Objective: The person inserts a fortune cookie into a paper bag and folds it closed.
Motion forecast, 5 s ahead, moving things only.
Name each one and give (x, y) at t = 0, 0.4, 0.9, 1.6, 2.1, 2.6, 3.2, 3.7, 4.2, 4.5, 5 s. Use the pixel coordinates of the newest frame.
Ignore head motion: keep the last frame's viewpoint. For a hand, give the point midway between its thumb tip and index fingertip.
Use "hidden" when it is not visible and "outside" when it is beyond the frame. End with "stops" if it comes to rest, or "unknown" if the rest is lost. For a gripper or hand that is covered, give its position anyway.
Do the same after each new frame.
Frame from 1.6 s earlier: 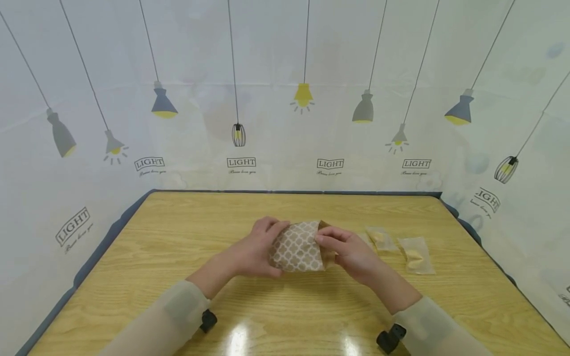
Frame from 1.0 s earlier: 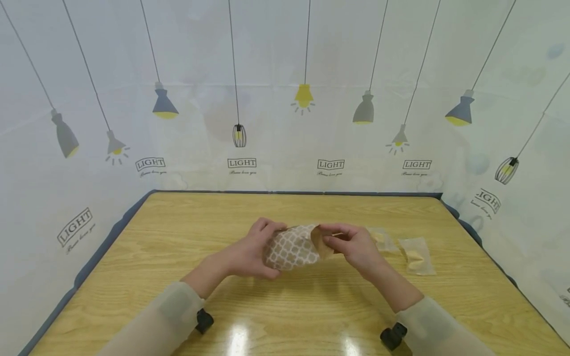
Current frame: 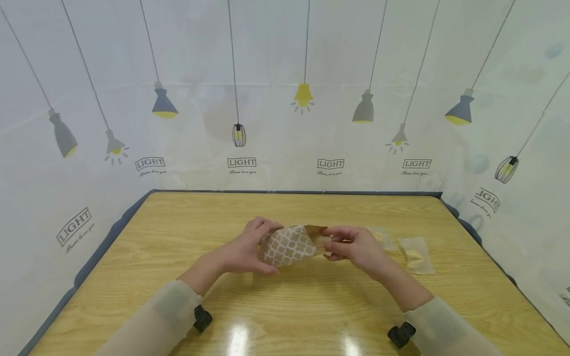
fortune cookie in clear wrapper: (416, 256) (416, 256) (416, 256) (414, 256) (412, 255) (408, 244) (367, 241) (337, 241) (326, 235) (322, 237) (319, 234)
right hand: (323, 237) (329, 235) (387, 229) (411, 246) (406, 250) (405, 240) (368, 234) (340, 235) (328, 231) (325, 233) (332, 225)

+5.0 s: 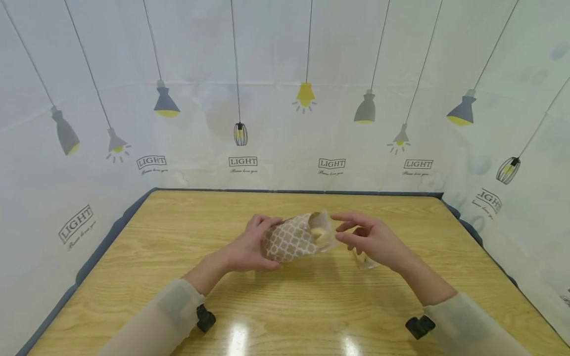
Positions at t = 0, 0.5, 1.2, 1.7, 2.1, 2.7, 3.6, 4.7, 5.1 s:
fortune cookie in clear wrapper: (382, 238) (382, 238) (382, 238) (382, 238) (380, 237) (378, 237) (391, 234) (343, 237) (333, 235)
right hand: (333, 224) (324, 231) (342, 229) (382, 228) (379, 229) (374, 236) (378, 228) (344, 226) (338, 228)

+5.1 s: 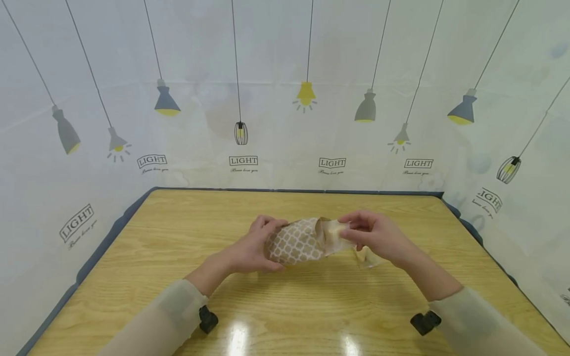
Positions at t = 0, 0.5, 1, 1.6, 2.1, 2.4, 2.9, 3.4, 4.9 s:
fortune cookie in clear wrapper: (333, 234) (330, 235) (328, 237) (321, 233) stops
right hand: (338, 227) (334, 225) (327, 230) (331, 227) (324, 231) (325, 228) (323, 231) (323, 232) (358, 243)

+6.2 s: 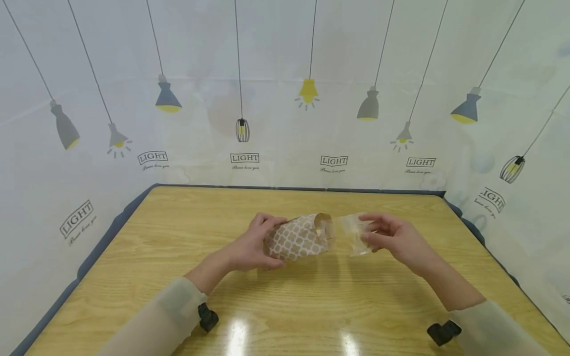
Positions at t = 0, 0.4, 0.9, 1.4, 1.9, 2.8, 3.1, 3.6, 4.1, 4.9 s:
patterned brown paper bag: hidden (298, 239) (300, 243) (301, 241) (300, 240) (302, 242) (301, 239) (301, 239) (302, 240) (298, 224)
fortune cookie in clear wrapper: (355, 234) (341, 235) (334, 235) (331, 235) (330, 234) (329, 235) (329, 234) (328, 234) (330, 235) hidden
right hand: (357, 225) (347, 226) (340, 226) (330, 228) (337, 222) (327, 231) (332, 226) (331, 229) (326, 230) (329, 222)

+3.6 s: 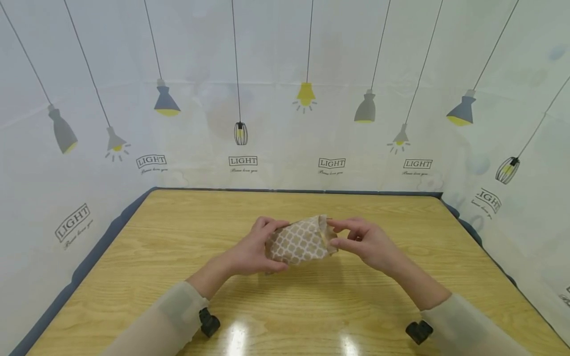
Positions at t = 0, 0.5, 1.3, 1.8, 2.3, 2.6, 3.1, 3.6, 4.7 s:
patterned brown paper bag: (299, 241) (300, 242) (296, 226) (305, 232) (310, 238) (308, 237) (309, 238) (309, 238) (306, 245)
fortune cookie in clear wrapper: (326, 236) (328, 237) hidden hidden (315, 229) (314, 228) (314, 228) (310, 226) hidden
left hand: (290, 242) (291, 242) (285, 230) (297, 233) (295, 222) (297, 222) (298, 230) (298, 231) (298, 224)
right hand: (329, 231) (324, 232) (327, 224) (320, 224) (322, 226) (324, 224) (323, 231) stops

